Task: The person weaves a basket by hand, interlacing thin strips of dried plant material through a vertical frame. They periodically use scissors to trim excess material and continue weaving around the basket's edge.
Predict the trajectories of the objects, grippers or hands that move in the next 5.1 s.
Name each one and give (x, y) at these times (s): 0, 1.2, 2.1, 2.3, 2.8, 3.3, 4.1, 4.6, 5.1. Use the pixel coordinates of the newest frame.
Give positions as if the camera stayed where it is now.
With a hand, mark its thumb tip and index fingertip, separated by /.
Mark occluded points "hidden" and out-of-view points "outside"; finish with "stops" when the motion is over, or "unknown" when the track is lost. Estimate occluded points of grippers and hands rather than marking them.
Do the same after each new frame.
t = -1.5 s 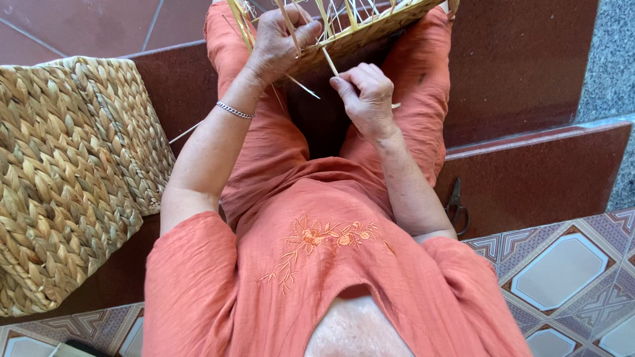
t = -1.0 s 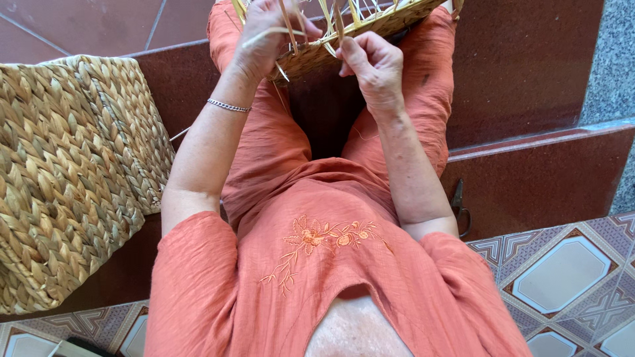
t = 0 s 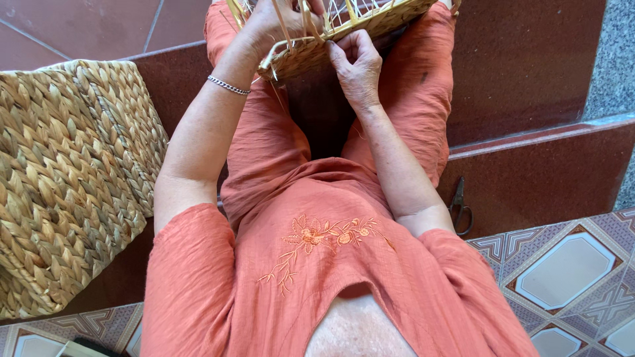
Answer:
thin dried plant strip: (319, 36) (331, 55) (343, 48) (360, 56) (329, 24) (326, 18) (328, 27) (326, 35) (356, 50)
left hand: (325, 24)/(323, 17) (314, 33)/(322, 23) (320, 36)/(320, 33) (321, 40)/(320, 35) (318, 17)/outside (321, 12)/(325, 5) (334, 31)/(332, 21) (326, 40)/(337, 29) (328, 40)/(336, 31)
right hand: (330, 42)/(340, 50) (340, 74)/(347, 71) (350, 53)/(358, 56) (367, 49)/(359, 45) (334, 26)/(338, 36) (355, 16)/(345, 22) (339, 40)/(350, 44) (337, 44)/(345, 44) (379, 64)/(389, 54)

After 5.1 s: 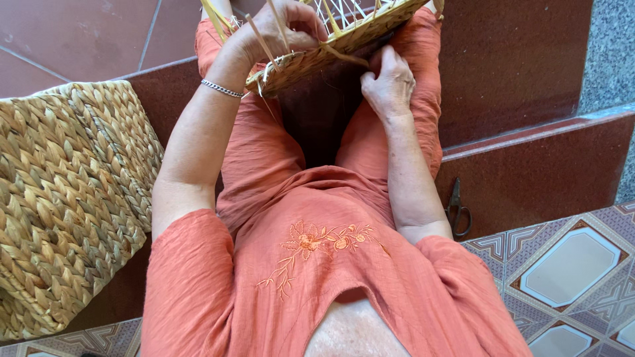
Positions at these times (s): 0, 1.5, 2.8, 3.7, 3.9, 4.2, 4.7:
thin dried plant strip: (347, 58) (319, 33) (317, 37) (343, 59) (343, 58) (336, 57) (349, 41)
left hand: (318, 49)/(325, 40) (311, 36)/(318, 24) (323, 40)/(326, 34) (313, 52)/(324, 35) (318, 60)/(327, 40) (321, 51)/(323, 39) (301, 39)/(319, 29)
right hand: (370, 69)/(379, 59) (323, 33)/(325, 48) (334, 51)/(338, 53) (361, 72)/(365, 69) (338, 68)/(350, 58) (343, 62)/(343, 67) (353, 23)/(348, 29)

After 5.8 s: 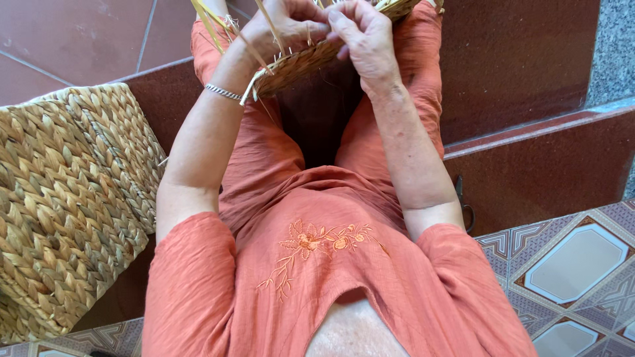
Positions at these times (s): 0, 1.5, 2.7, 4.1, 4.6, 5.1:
thin dried plant strip: (327, 20) (318, 29) (320, 29) (320, 52) (322, 27) (321, 23)
right hand: (334, 11)/(329, 15) (323, 40)/(336, 50) (325, 43)/(333, 41) (382, 27)/(376, 35) (339, 30)/(348, 34) (331, 29)/(343, 37)

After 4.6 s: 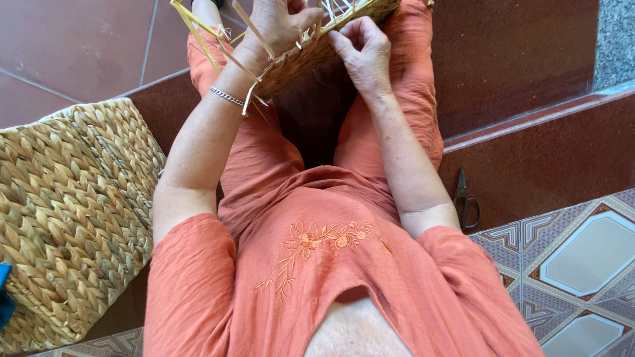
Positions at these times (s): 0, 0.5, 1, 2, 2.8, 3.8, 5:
right hand: (332, 31)/(341, 35) (325, 31)/(337, 37) (324, 33)/(337, 36) (321, 39)/(328, 40) (328, 36)/(337, 42) (323, 43)/(326, 40) (324, 39)/(328, 39)

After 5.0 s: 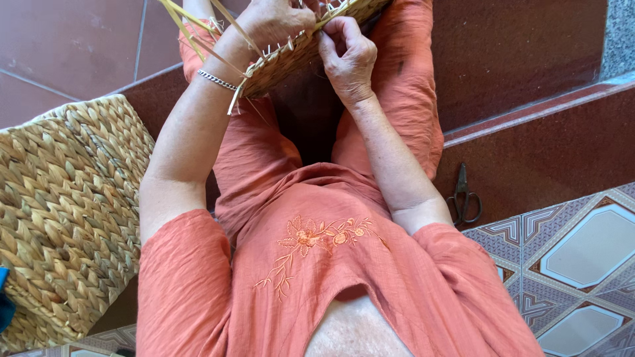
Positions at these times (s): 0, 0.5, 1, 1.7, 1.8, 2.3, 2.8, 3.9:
thin dried plant strip: (321, 24) (319, 25) (317, 25) (316, 32) (317, 27) (320, 26) (315, 30) (306, 28)
left hand: (309, 20)/(316, 13) (311, 17)/(322, 6) (315, 18)/(317, 16) (325, 14)/(329, 6) (316, 8)/(321, 1) (325, 16)/(320, 13) (307, 37)/(318, 22) outside/(314, 7)
right hand: (320, 30)/(324, 29) (321, 28)/(326, 27) (322, 28)/(325, 30) (332, 28)/(335, 30) (326, 27)/(335, 28) (326, 31)/(333, 26) (323, 37)/(326, 41) (334, 23)/(341, 21)

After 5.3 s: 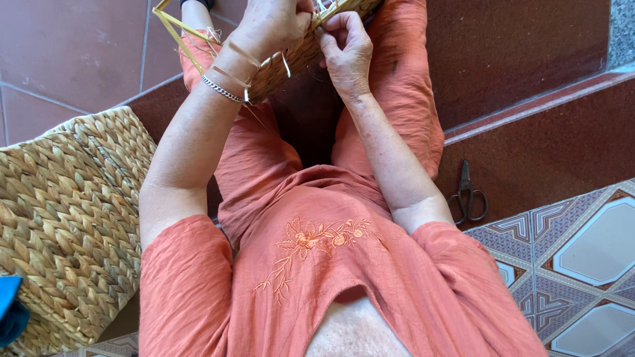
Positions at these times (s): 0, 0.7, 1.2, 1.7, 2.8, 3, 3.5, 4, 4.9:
partly woven basket with yellow frame: (298, 34) (296, 34) (288, 32) (280, 31) (263, 38) (264, 34) (266, 35) (267, 33) (263, 31)
thick dried plant strip: hidden hidden hidden hidden (380, 9) (389, 7) (448, 6) (387, 4) outside
left hand: (306, 15)/(308, 11) (306, 22)/(316, 20) (157, 13)/(155, 1) (223, 84)/(219, 72) (160, 77)/(165, 73) (160, 74)/(164, 69) (241, 103)/(240, 100) (328, 43)/(333, 32) (373, 6)/outside
right hand: (319, 28)/(328, 28) (334, 32)/(334, 35) (341, 34)/(342, 29) outside outside outside (442, 15)/(442, 6) (370, 30)/(380, 19) (462, 10)/(470, 7)

